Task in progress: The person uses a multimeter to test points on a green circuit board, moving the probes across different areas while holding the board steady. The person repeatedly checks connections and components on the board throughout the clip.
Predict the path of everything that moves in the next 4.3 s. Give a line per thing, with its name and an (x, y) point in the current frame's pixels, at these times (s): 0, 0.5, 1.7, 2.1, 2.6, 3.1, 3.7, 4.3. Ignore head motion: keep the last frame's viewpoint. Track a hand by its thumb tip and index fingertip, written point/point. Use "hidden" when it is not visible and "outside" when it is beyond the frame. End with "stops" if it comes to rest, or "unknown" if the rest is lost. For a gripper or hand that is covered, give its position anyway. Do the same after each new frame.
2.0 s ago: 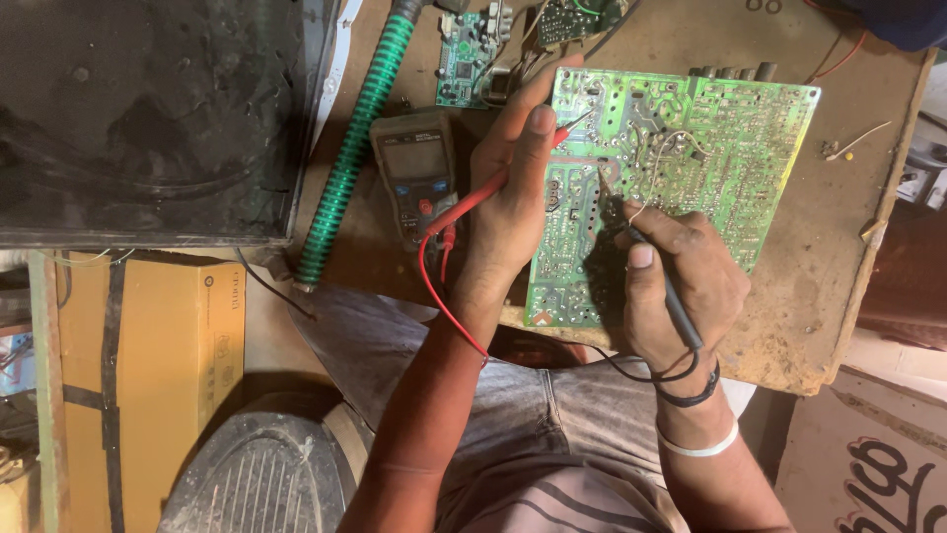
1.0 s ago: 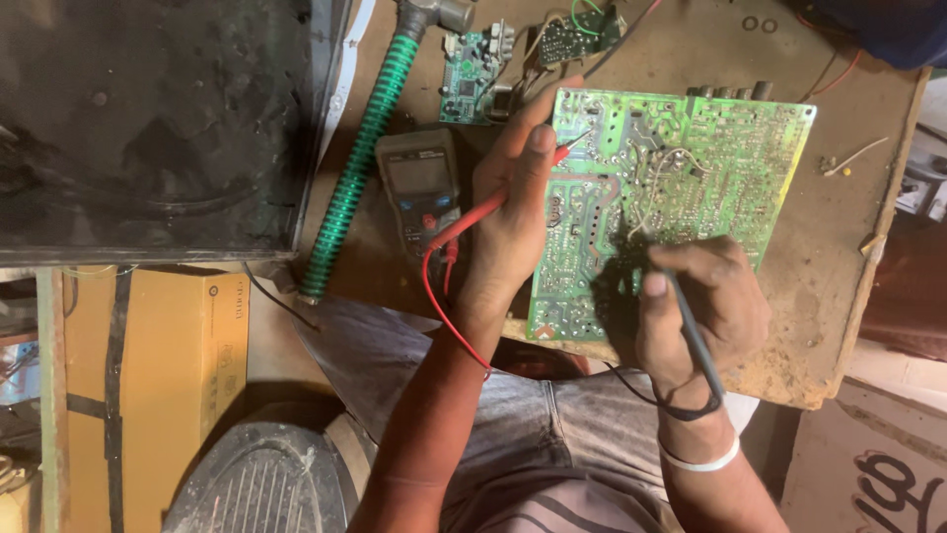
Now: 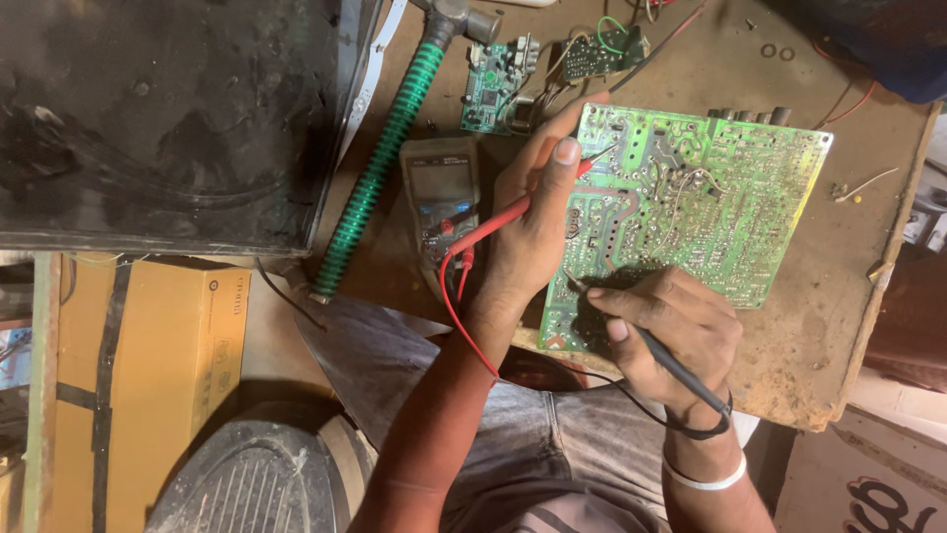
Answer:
black multimeter probe: (660, 351) (648, 345) (679, 345) (684, 342) stops
right hand: (606, 310)/(601, 292) (595, 308)/(593, 288) (633, 299)/(629, 284) (639, 300)/(636, 284) (635, 297)/(634, 283) (636, 292)/(634, 278) stops

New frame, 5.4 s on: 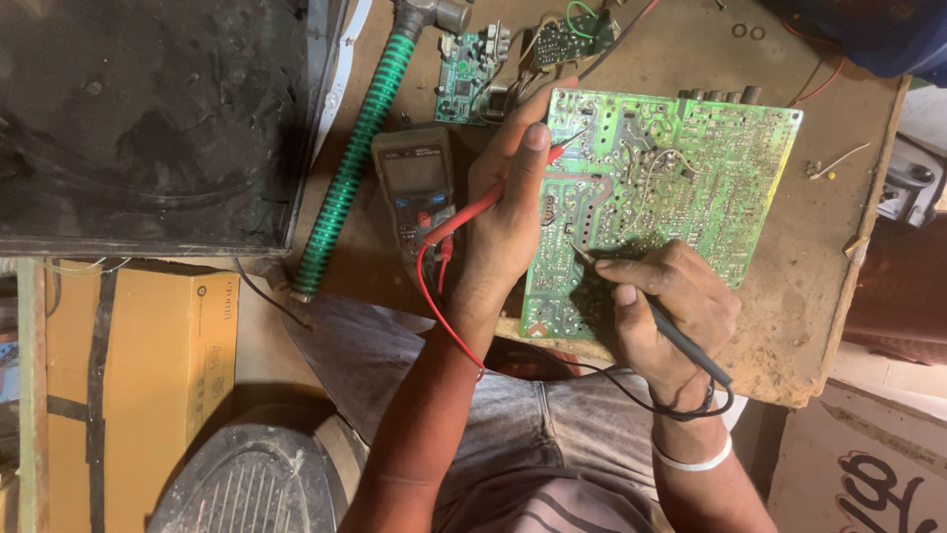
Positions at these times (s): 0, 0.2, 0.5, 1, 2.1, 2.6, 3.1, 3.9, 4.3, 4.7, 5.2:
black multimeter probe: (661, 321) (662, 321) (657, 318) (657, 319) (654, 316) (659, 319) (668, 322) (678, 298) stops
right hand: (615, 274)/(612, 263) (616, 273)/(612, 262) (614, 272)/(611, 258) (610, 272)/(611, 260) (611, 273)/(608, 259) (618, 277)/(612, 262) (625, 274)/(621, 259) (628, 253)/(634, 248) (630, 253)/(637, 246) (630, 250)/(636, 245) (626, 257)/(633, 242)

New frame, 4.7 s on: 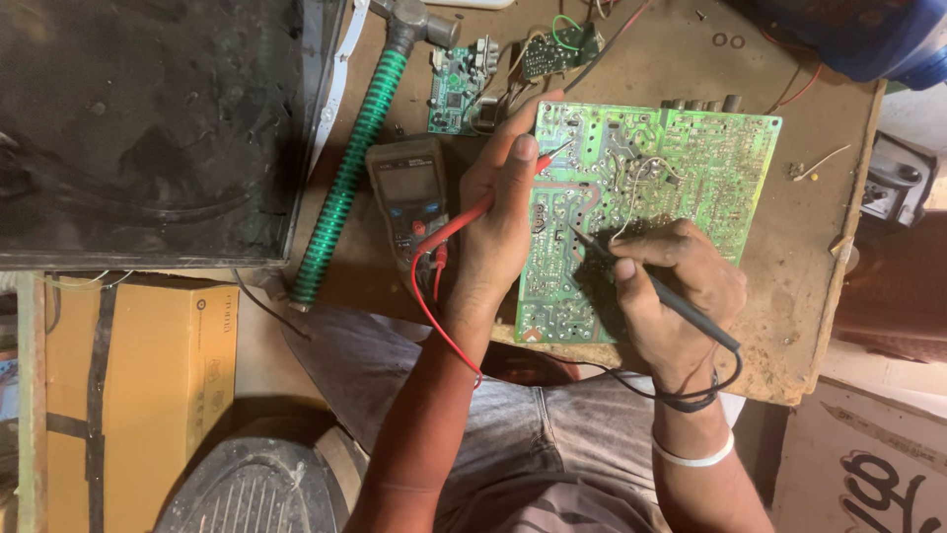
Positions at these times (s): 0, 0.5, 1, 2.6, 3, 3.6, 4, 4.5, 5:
large green circuit board: (636, 221) (637, 224) (668, 198) hidden hidden (681, 191) (689, 209) (697, 199) (692, 202)
red multimeter probe: (484, 206) (486, 207) (481, 192) hidden hidden (504, 156) (523, 171) (523, 171) (601, 83)
black multimeter probe: (664, 293) (665, 295) (686, 297) hidden hidden (801, 321) (817, 279) (711, 234) (714, 234)
left hand: (526, 142)/(551, 100) (523, 143)/(551, 100) (526, 118)/(549, 70) unknown
right hand: (620, 251)/(625, 246) (615, 258)/(622, 244) (641, 262)/(646, 245) outside (911, 457)/outside (719, 276)/(720, 274) (741, 241)/(745, 238) (656, 176)/(668, 169) (658, 176)/(665, 168)

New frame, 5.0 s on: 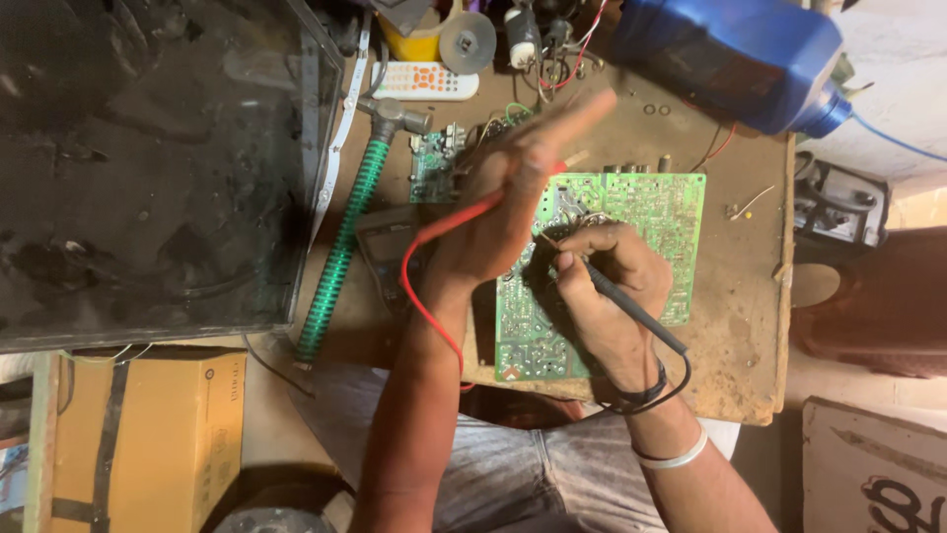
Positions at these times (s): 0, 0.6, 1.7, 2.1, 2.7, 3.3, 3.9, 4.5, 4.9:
red multimeter probe: (491, 201) (473, 190) (473, 188) (470, 192) stops
black multimeter probe: (618, 298) (636, 280) stops
left hand: (544, 157)/(590, 109) (527, 147)/(569, 115) (532, 160)/(577, 128) (523, 163)/(571, 138) (522, 170)/(568, 151) (517, 169)/(564, 153) (516, 167)/(562, 154) (520, 172)/(561, 157) (522, 172)/(562, 157)
right hand: (567, 254)/(573, 247) (599, 238)/(614, 219) (598, 249)/(611, 233) (605, 246)/(616, 224) (604, 249)/(612, 226) stops

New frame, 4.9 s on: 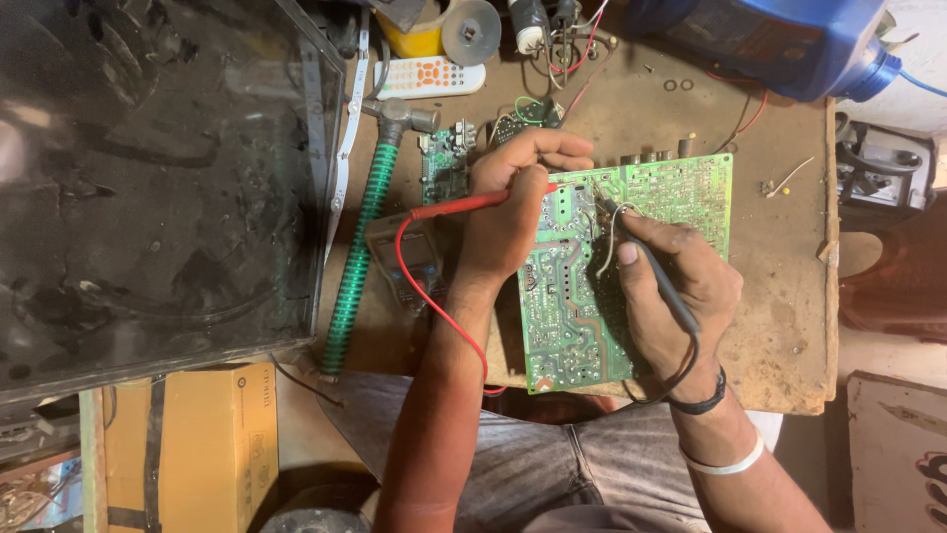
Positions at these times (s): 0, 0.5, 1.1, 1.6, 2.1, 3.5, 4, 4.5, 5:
black multimeter probe: (660, 275) (674, 278) (674, 276) (677, 309) (678, 306) (639, 317) stops
right hand: (627, 241)/(633, 221) (643, 242)/(651, 224) (643, 240)/(649, 223) (639, 268)/(638, 250) (637, 269)/(632, 252) (596, 290)/(599, 278) stops

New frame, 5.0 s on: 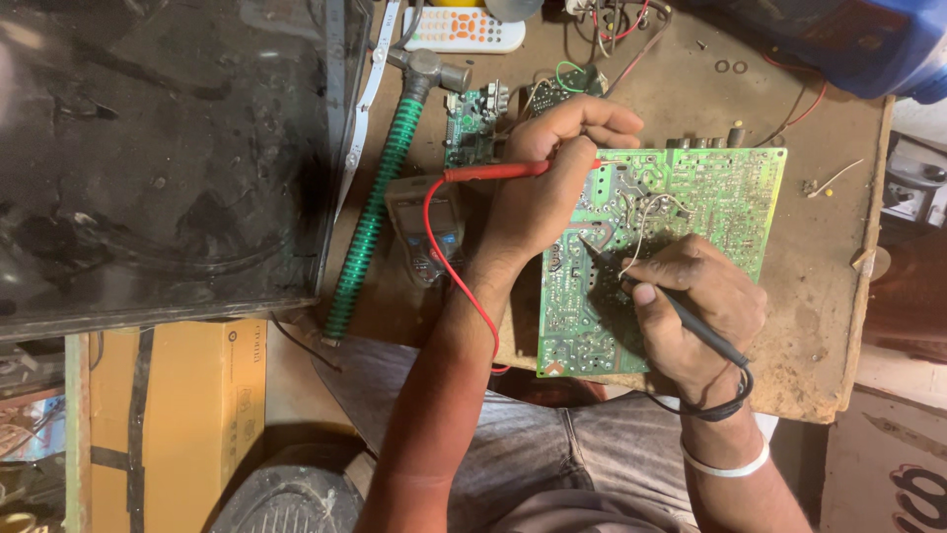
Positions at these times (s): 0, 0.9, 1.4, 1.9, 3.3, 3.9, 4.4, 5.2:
black multimeter probe: (679, 309) (690, 312) (688, 317) (697, 322) (647, 329) (679, 326) (662, 329) (670, 338)
right hand: (637, 279)/(639, 266) (645, 274)/(646, 263) (639, 281)/(640, 268) (653, 283)/(651, 270) (597, 296)/(610, 283) (629, 284)/(637, 277) (615, 291)/(624, 284) (616, 297)/(621, 291)

